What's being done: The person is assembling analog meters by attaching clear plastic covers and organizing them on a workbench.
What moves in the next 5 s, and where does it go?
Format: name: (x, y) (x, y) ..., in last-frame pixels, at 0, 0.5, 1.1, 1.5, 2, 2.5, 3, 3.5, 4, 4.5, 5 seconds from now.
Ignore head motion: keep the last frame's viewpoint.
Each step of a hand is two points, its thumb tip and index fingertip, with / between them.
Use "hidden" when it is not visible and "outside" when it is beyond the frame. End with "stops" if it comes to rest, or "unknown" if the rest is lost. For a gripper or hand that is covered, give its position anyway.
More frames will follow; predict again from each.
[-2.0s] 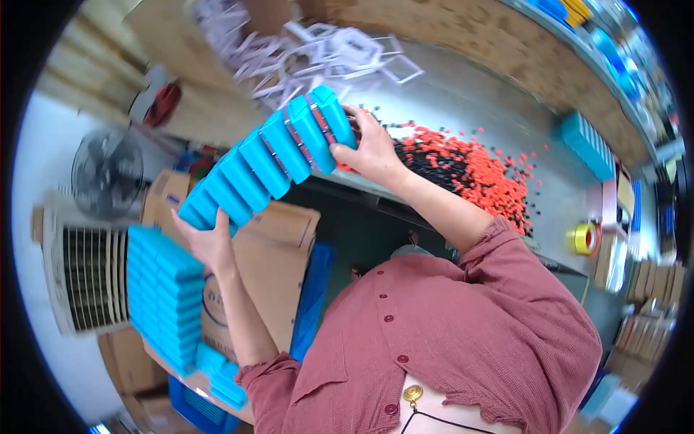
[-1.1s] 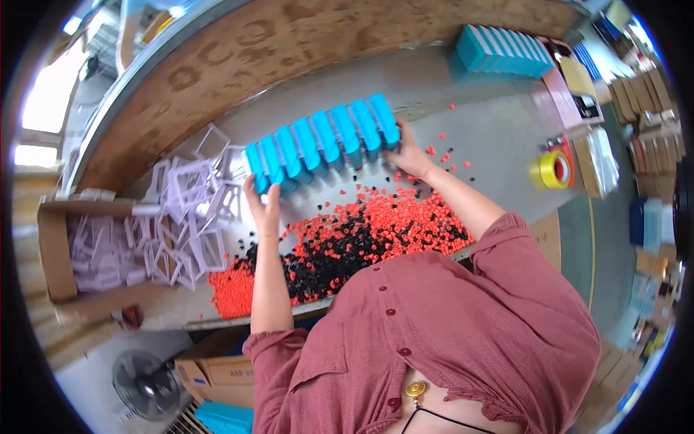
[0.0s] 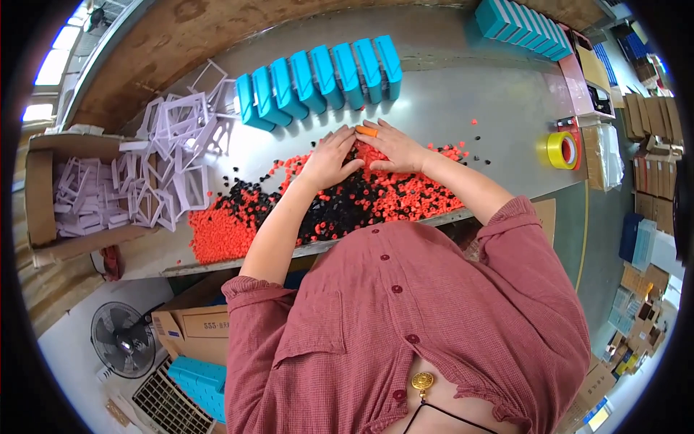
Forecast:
teal analog meter: (248, 102) (248, 102) (248, 102) (248, 102) (248, 102) (248, 102) (238, 112) (225, 122) (217, 140) (215, 142) (200, 157)
teal analog meter: (267, 95) (267, 95) (267, 95) (267, 95) (267, 95) (267, 95) (258, 104) (246, 114) (236, 122) (254, 120) (248, 129)
teal analog meter: (285, 88) (285, 88) (285, 88) (285, 88) (285, 88) (285, 88) (280, 96) (270, 107) (275, 110) (295, 109) (295, 109)
teal analog meter: (305, 82) (305, 82) (305, 82) (305, 82) (305, 82) (305, 82) (296, 90) (284, 102) (297, 111) (321, 102) (321, 102)
teal analog meter: (325, 77) (325, 77) (325, 77) (325, 77) (325, 77) (325, 77) (318, 86) (308, 98) (326, 107) (355, 86) (355, 86)
teal analog meter: (347, 74) (347, 74) (347, 74) (347, 74) (347, 74) (347, 74) (331, 84) (309, 95) (324, 102) (365, 76) (358, 79)
teal analog meter: (369, 71) (369, 71) (369, 71) (369, 71) (369, 71) (369, 71) (359, 79) (345, 89) (368, 88) (416, 73) (418, 78)
teal analog meter: (389, 67) (389, 67) (389, 67) (389, 67) (389, 67) (385, 61) (370, 70) (350, 73) (382, 75) (447, 75) (447, 75)
white plastic frame: (224, 99) (224, 99) (224, 99) (224, 99) (231, 100) (207, 110) stops
left hand: (361, 162)/(353, 135) (258, 177)/(245, 158) (252, 190)/(240, 169) (197, 150)/(194, 131) (230, 120)/(231, 109) (217, 104)/(216, 100) (251, 115)/(232, 99) (246, 122)/(224, 109) (284, 115)/(266, 95) (236, 129)/(220, 117) (262, 129)/(247, 115)
right hand: (369, 167)/(358, 134) (329, 163)/(316, 132) (304, 221)/(282, 199) (348, 145)/(340, 132) (416, 59)/(436, 47) (387, 57)/(400, 52) (372, 79)/(394, 63) (347, 92)/(376, 68) (377, 88)/(410, 66) (364, 110)/(376, 78) (406, 84)/(415, 71)

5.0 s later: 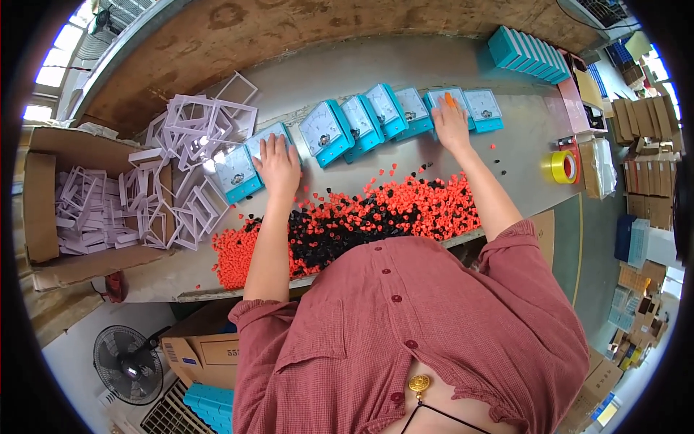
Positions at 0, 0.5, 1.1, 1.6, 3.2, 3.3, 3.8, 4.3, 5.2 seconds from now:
teal analog meter: (235, 174) (235, 174) (231, 168) (227, 165) (226, 199) stops
teal analog meter: (271, 149) (262, 160) stops
teal analog meter: (325, 132) (309, 143) (304, 150) stops
teal analog meter: (361, 125) (361, 125) (337, 130) (349, 143) stops
teal analog meter: (386, 111) (384, 110) (385, 116) (392, 134) stops
teal analog meter: (447, 107) (458, 110) (458, 110) (460, 110) (467, 139) stops
teal analog meter: (484, 111) (484, 111) (484, 111) (493, 111) (497, 138) stops
left hand: (295, 150)/(278, 134) (323, 147)/(306, 128) unknown
right hand: (433, 112)/(439, 99) (387, 121)/(391, 95) (340, 140)/(357, 106) (437, 109)/(464, 93) (364, 225)/(361, 216) (378, 216)/(377, 209) (364, 187)/(366, 185) (394, 167)/(394, 164) (386, 165)/(390, 162)

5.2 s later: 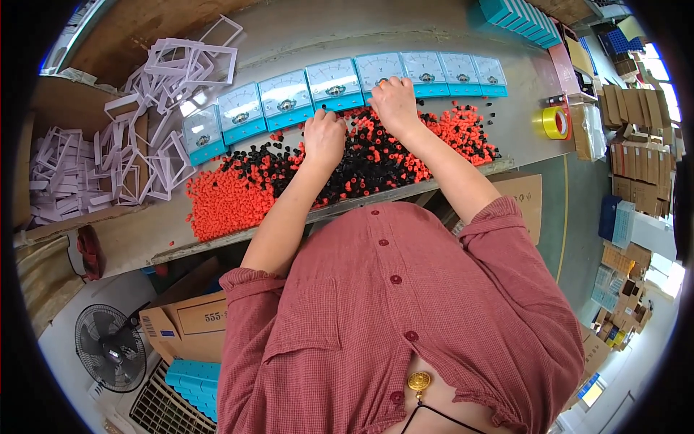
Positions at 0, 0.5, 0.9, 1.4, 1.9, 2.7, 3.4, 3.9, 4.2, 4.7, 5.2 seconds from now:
left hand: (340, 130)/(339, 128) (324, 130)/(322, 128) (274, 124)/(270, 119) (282, 126)/(273, 126) (279, 127)/(271, 125) (302, 137)/(301, 132) (230, 135)/(224, 144) (234, 134)/(226, 144) (230, 139)/(224, 140) (230, 137)/(227, 134) (226, 136)/(223, 128)
right hand: (374, 100)/(378, 98) (377, 95)/(378, 94) (366, 96)/(378, 93) (379, 119)/(379, 122) (409, 98)/(409, 97) (414, 93)/(424, 92) (414, 90)/(425, 90) (423, 105)/(427, 105) (437, 97)/(438, 97) (455, 91)/(453, 90) (452, 89)/(461, 92)

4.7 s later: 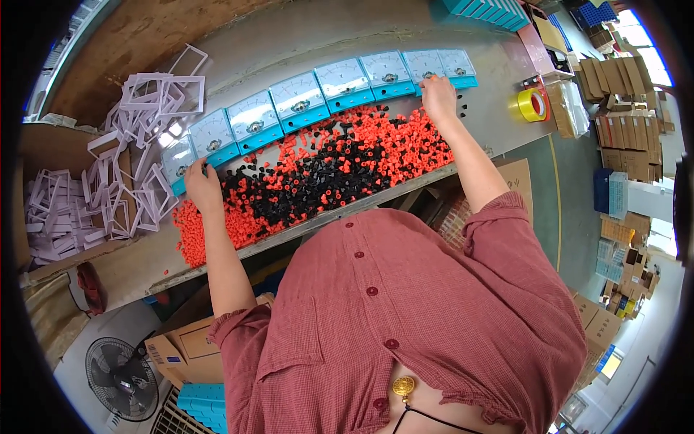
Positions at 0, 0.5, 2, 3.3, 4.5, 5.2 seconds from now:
left hand: (208, 163)/(204, 160) (204, 163)/(201, 156) (181, 184)/(175, 185) (180, 191)/(176, 192) (186, 200)/(183, 191) (210, 200)/(207, 197)
right hand: (424, 88)/(422, 87) (420, 87)/(430, 88) (468, 88)/(469, 84) (443, 86)/(449, 89) (253, 177)/(252, 173) (249, 194)/(251, 191)

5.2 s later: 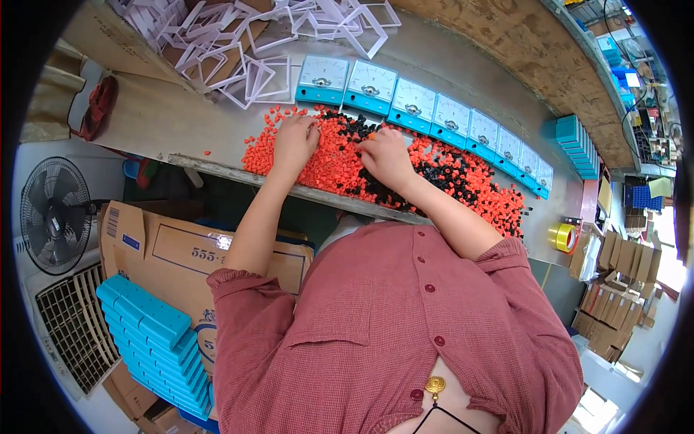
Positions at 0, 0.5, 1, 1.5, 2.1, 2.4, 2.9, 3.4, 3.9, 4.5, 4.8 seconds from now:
left hand: (316, 128)/(315, 123) (316, 100)/(312, 98) (317, 98)/(312, 96) (317, 98)/(316, 93) (316, 115)/(316, 112) (318, 114)/(315, 111) (328, 98)/(326, 95) (329, 100)/(331, 92) (327, 121)/(330, 117) (361, 105)/(359, 100) (362, 105)/(357, 102)
right hand: (363, 152)/(364, 151) (421, 125)/(420, 123) (407, 126)/(410, 126) (399, 123)/(411, 121) (402, 147)/(403, 145) (431, 130)/(431, 129) (415, 130)/(423, 129) (417, 132)/(419, 131) (413, 130)/(421, 126) (430, 154)/(429, 156) (430, 156)/(430, 155)

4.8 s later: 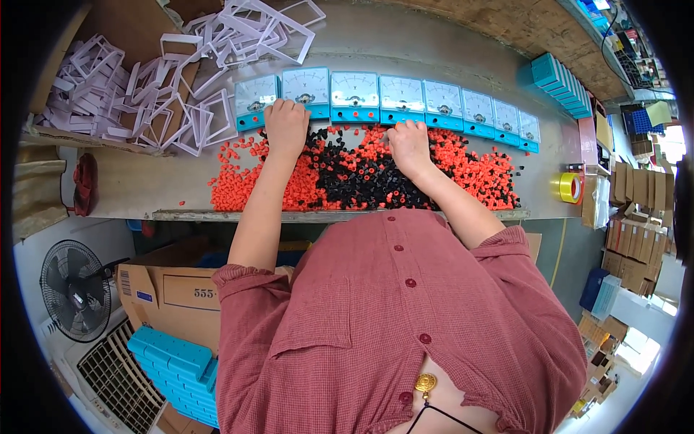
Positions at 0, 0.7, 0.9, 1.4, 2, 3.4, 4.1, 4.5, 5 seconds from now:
left hand: (307, 113)/(301, 111) (329, 129)/(325, 128) (329, 132)/(328, 127) (320, 112)/(314, 109) (324, 113)/(328, 107) (411, 121)/(404, 117) (404, 123)/(404, 118) (403, 123)/(399, 119) (420, 128)/(424, 124)
right hand: (393, 141)/(393, 141) (408, 121)/(410, 119) (404, 121)/(405, 121) (397, 124)/(407, 120) (402, 124)/(409, 124) (476, 132)/(478, 130) (466, 131)/(471, 132) (469, 139)/(472, 142) (475, 151)/(475, 150)

